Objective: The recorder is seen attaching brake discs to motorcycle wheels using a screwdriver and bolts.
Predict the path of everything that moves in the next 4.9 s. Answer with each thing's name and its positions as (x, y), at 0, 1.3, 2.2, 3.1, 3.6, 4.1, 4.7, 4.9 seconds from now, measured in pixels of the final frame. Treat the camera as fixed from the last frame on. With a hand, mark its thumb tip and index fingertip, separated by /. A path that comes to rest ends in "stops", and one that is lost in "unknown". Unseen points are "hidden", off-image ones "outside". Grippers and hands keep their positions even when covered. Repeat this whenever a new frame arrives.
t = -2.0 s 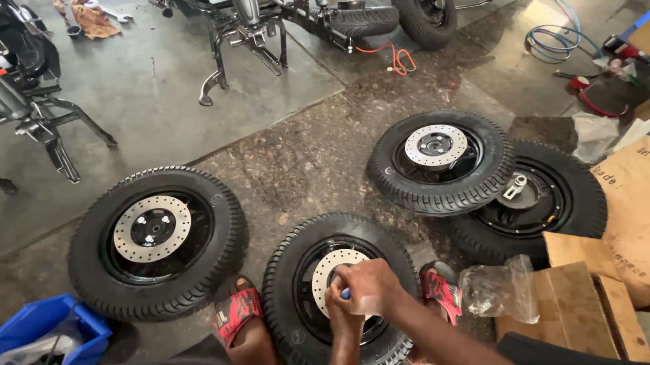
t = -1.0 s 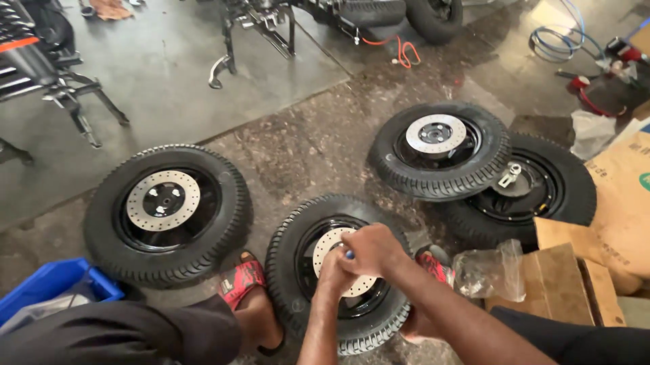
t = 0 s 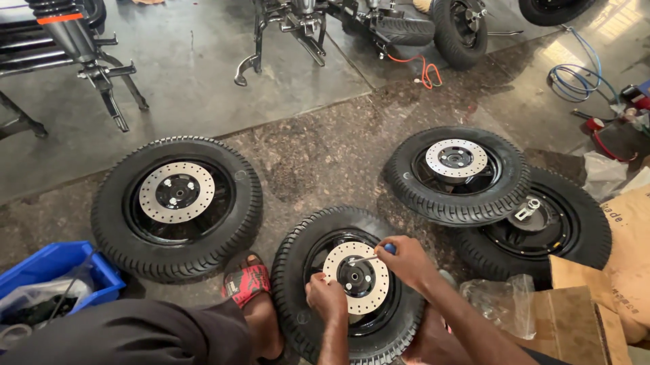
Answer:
blue and red T-handle screwdriver: (384, 251) (372, 261) (376, 258) (364, 252) (376, 251) (367, 270) (370, 246) (374, 255)
left hand: (329, 284)/(325, 277) (363, 260)/(367, 259) (383, 266)/(381, 257) (374, 260)/(371, 266) (375, 270)/(376, 255) (374, 271)/(373, 259) (380, 269)/(380, 257) (372, 273)/(373, 250)
right hand: (379, 254)/(378, 253) (357, 256)/(354, 228) (379, 282)/(367, 236) (358, 254)/(371, 250) (374, 264)/(373, 227) (362, 246)/(378, 277) (367, 237)/(385, 256) (365, 237)/(385, 259)

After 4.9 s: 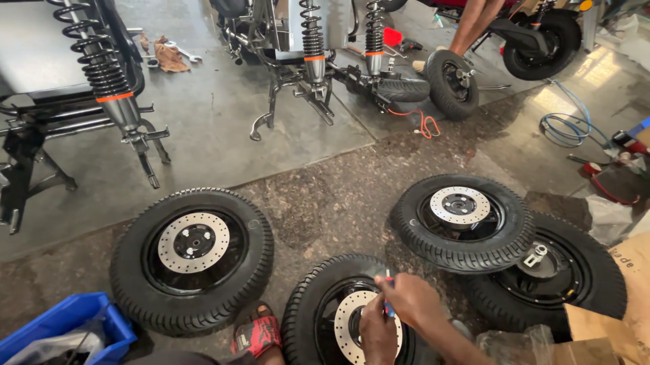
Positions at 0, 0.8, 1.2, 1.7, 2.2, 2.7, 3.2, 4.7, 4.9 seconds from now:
blue and red T-handle screwdriver: (389, 299) (380, 296) (388, 311) (379, 285) (389, 304) (379, 300) (390, 314) (377, 314) (387, 308)
left hand: (387, 318)/(387, 294) (370, 297)/(381, 296) (386, 312)/(386, 303) (394, 315)/(387, 301) (390, 314)/(390, 303) (389, 305)/(385, 291) (387, 311)/(387, 297) (388, 314)/(379, 292) (388, 322)/(390, 296)
right hand: (380, 280)/(401, 303) (378, 297)/(388, 288) (404, 339)/(387, 299) (379, 279)/(393, 300) (398, 320)/(378, 287) (377, 282)/(393, 306) (401, 324)/(381, 298) (379, 291)/(391, 312) (386, 333)/(384, 284)

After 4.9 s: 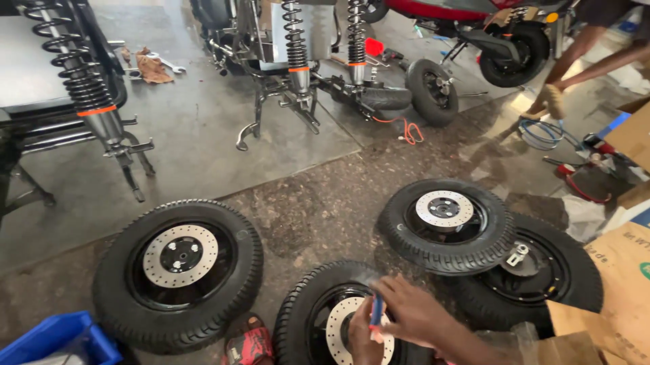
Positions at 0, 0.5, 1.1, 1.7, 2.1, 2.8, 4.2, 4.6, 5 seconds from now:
blue and red T-handle screwdriver: (376, 310) (376, 308) (371, 302) (363, 318) (379, 306) (366, 316) (358, 305) (375, 315) (363, 303)
left hand: (379, 323)/(379, 298) (377, 320)/(374, 298) (373, 307)/(382, 304) (378, 313)/(373, 304) (375, 318)/(377, 302) (373, 304)/(376, 299) (378, 312)/(374, 305) (377, 316)/(373, 313) (372, 312)/(369, 302)
right hand: (376, 335)/(372, 286) (376, 285)/(384, 311) (371, 307)/(383, 312) (371, 319)/(371, 302) (378, 281)/(398, 300) (367, 295)/(389, 315) (366, 324)/(361, 313) (364, 304)/(370, 301) (355, 320)/(352, 319)

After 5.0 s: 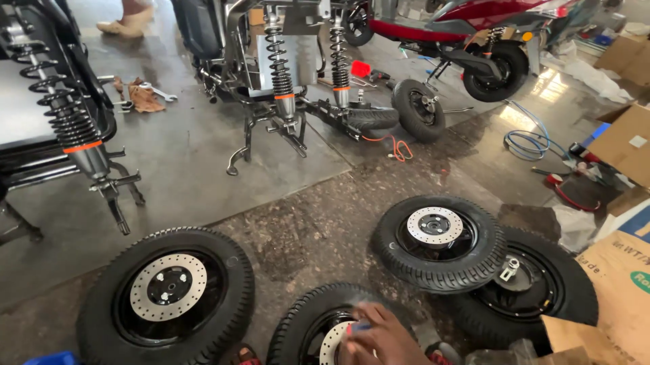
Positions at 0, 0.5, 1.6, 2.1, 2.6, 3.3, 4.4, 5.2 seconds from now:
blue and red T-handle screwdriver: (360, 327) (356, 328) (361, 326) (360, 328) (351, 321) (353, 321) (384, 320) (374, 330)
right hand: (350, 348)/(347, 346) (367, 358)/(341, 334) (362, 333)/(375, 334) (352, 336)/(362, 332) (345, 335)/(363, 336) (356, 309)/(356, 323) (383, 294)/(368, 295) (370, 331)/(367, 336)

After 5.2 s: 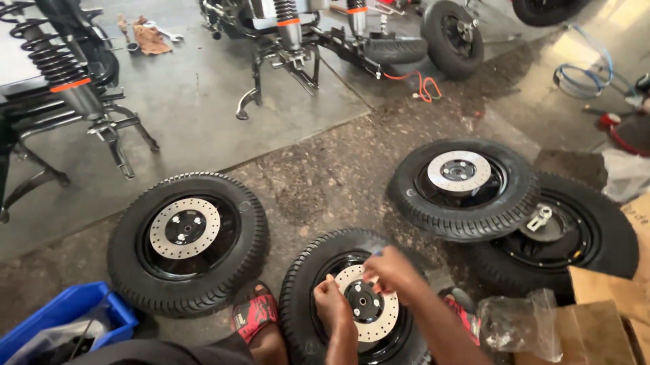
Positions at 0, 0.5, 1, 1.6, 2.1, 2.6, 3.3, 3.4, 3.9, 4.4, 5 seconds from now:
blue and red T-handle screwdriver: (374, 270) (381, 277) (375, 277) (369, 275) (364, 276) (373, 278) (365, 271) (363, 273) (354, 231) (426, 262) (367, 276)
left hand: (328, 277)/(334, 284) (346, 297)/(343, 291) (353, 302)/(349, 293) (367, 294)/(355, 282) (366, 274)/(371, 279) (375, 274)/(375, 281) (379, 266)/(378, 264) (378, 272)/(377, 268) (369, 231)/(381, 245) (402, 267)/(411, 285) (303, 274)/(311, 276)
right hand: (370, 270)/(366, 276) (390, 286)/(374, 284) (385, 275)/(371, 278) (365, 276)/(377, 270) (354, 270)/(365, 264) (361, 278)/(372, 273) (360, 261)/(371, 262) (359, 264)/(371, 264) (413, 265)/(408, 240) (436, 266)/(434, 282) (363, 276)/(367, 282)

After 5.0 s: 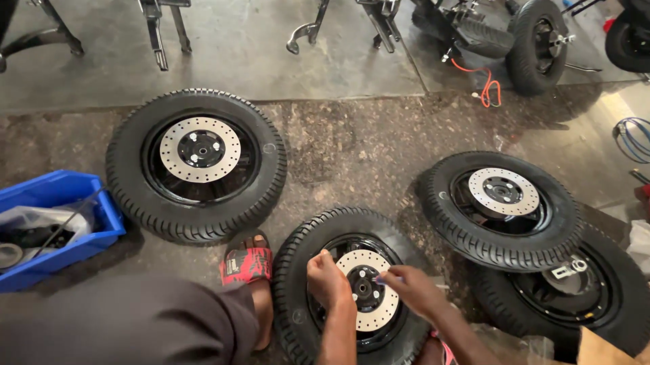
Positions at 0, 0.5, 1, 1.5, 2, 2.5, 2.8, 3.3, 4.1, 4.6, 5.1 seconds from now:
blue and red T-handle screwdriver: (388, 279) (386, 270) (379, 276) (376, 276) (368, 275) (381, 274) (411, 263) (406, 260) (408, 268) stops
left hand: (323, 253)/(329, 258) (319, 258)/(324, 261) (321, 259)/(326, 260) (326, 259)/(329, 261) (341, 258)/(339, 259) (361, 251)/(357, 250) (408, 268)/(392, 264) (402, 273)/(393, 273) (398, 277)/(392, 268) (400, 278)/(392, 274) (389, 280)/(388, 277)
right hand: (385, 277)/(384, 284) (371, 272)/(377, 279) (368, 286)/(375, 278) (362, 282)/(378, 282) (358, 286)/(360, 271) (403, 292)/(392, 261) (406, 275)/(407, 263) (402, 270)/(409, 272) (411, 272)/(415, 274) (408, 277)/(411, 282) (407, 276)/(410, 282)

